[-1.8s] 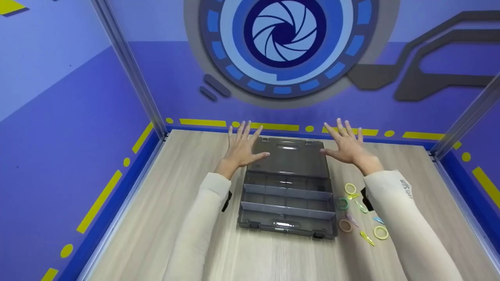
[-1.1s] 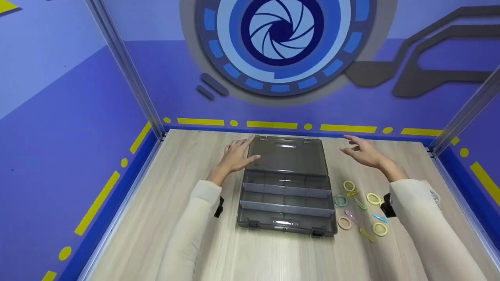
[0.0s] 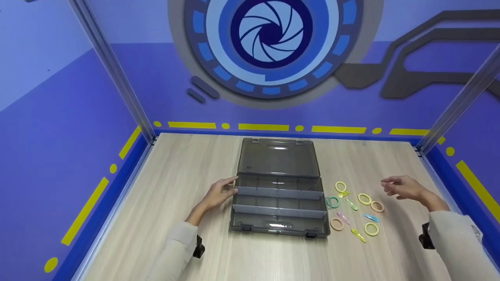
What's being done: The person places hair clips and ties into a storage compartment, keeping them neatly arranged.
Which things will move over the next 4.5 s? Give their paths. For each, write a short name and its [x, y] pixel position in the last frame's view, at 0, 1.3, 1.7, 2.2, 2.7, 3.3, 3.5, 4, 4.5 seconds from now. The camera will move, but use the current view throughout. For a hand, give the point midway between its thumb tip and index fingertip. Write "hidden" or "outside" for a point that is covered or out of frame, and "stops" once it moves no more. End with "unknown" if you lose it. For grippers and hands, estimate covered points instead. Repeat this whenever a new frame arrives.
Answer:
blue hair clip: [372, 218] [372, 218] [366, 215] [365, 215] [364, 214] [366, 211] [366, 208] stops
right hand: [385, 186] [377, 220] [371, 220] [369, 220] [370, 221] [372, 217] [372, 214] [370, 212] [366, 212]

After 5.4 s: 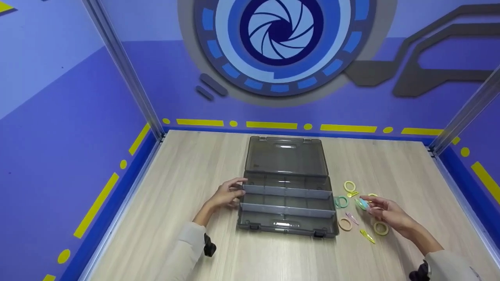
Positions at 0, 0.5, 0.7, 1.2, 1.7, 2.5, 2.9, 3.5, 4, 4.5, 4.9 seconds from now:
blue hair clip: [364, 204] [348, 195] [335, 191] [310, 184] [290, 185] [265, 197] [258, 200] [255, 202] stops
right hand: [365, 206] [347, 197] [337, 192] [312, 186] [294, 187] [269, 199] [263, 201] [261, 202] [262, 202] [262, 203] [273, 197]

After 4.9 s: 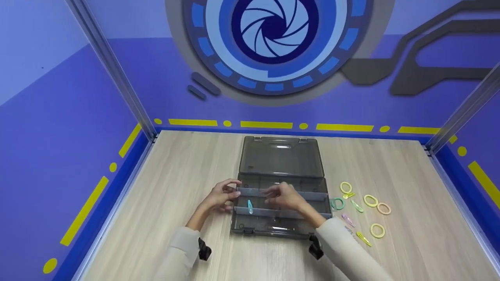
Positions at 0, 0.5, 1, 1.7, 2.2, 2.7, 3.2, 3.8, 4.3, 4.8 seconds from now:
right hand: [268, 200] [295, 189] [322, 189] [360, 193] [366, 206] [356, 208] [357, 211] [362, 212] [368, 209] [369, 206]

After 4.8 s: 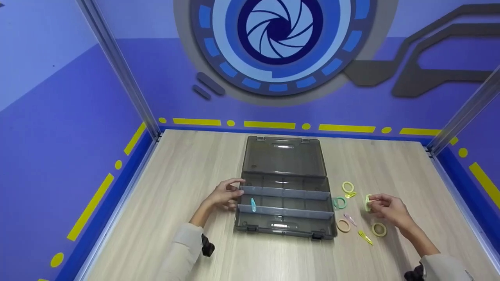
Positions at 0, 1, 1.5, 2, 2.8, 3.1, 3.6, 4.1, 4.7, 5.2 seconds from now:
light green hair clip: [368, 204] [339, 199] [323, 195] [296, 191] [276, 199] [271, 200] [268, 205] stops
right hand: [371, 205] [343, 199] [327, 195] [299, 193] [279, 200] [276, 202] [273, 205] [273, 205] [272, 205] [280, 205]

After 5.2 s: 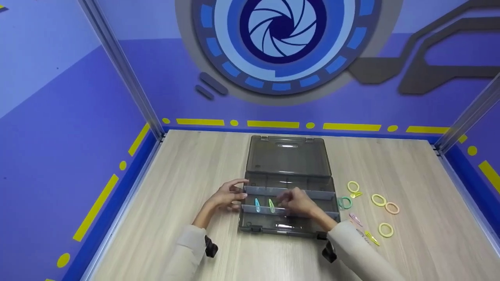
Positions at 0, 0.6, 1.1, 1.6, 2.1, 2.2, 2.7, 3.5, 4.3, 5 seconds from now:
right hand: [284, 205] [314, 190] [348, 193] [358, 209] [355, 216] [355, 217] [359, 215] [358, 219] [360, 222] [361, 217]

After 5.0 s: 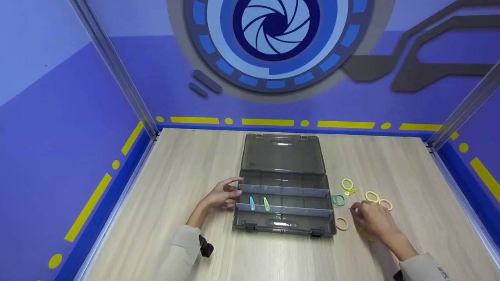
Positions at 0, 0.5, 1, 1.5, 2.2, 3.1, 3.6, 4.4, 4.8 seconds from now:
pink hair clip: [353, 212] [355, 209] [353, 196] [336, 191] [311, 192] [286, 198] [283, 202] stops
right hand: [355, 214] [358, 213] [355, 199] [338, 191] [312, 191] [289, 199] [288, 204] [286, 205] [291, 201]

